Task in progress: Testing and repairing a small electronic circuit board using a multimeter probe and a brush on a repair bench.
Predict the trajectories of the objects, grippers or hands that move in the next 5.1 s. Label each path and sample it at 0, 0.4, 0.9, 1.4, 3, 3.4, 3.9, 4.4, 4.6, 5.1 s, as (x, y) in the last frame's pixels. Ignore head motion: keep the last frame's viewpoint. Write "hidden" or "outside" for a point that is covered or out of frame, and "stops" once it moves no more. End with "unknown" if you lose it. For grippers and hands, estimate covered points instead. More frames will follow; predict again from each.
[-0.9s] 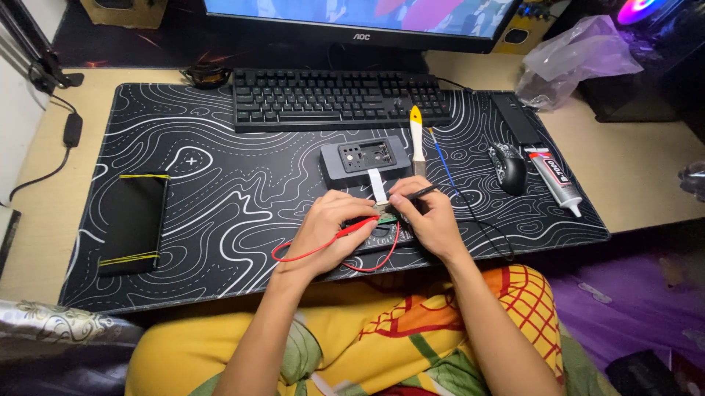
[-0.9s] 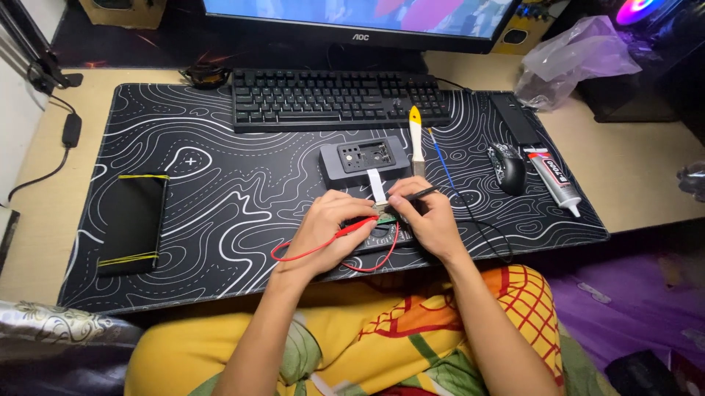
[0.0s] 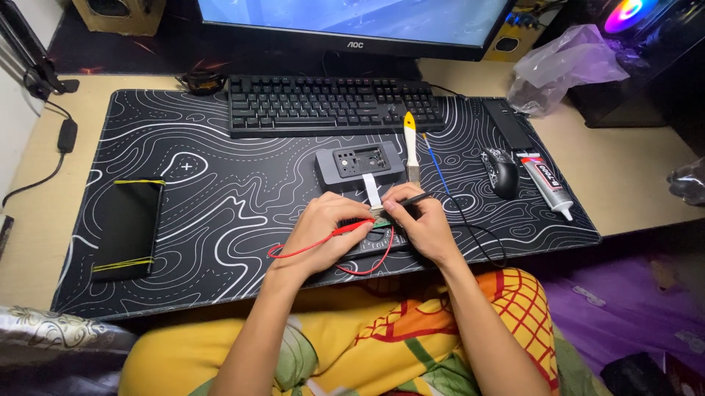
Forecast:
black multimeter probe: (409, 201) (409, 201) (411, 201) (411, 201) hidden hidden hidden (470, 181) (417, 198) (412, 194)

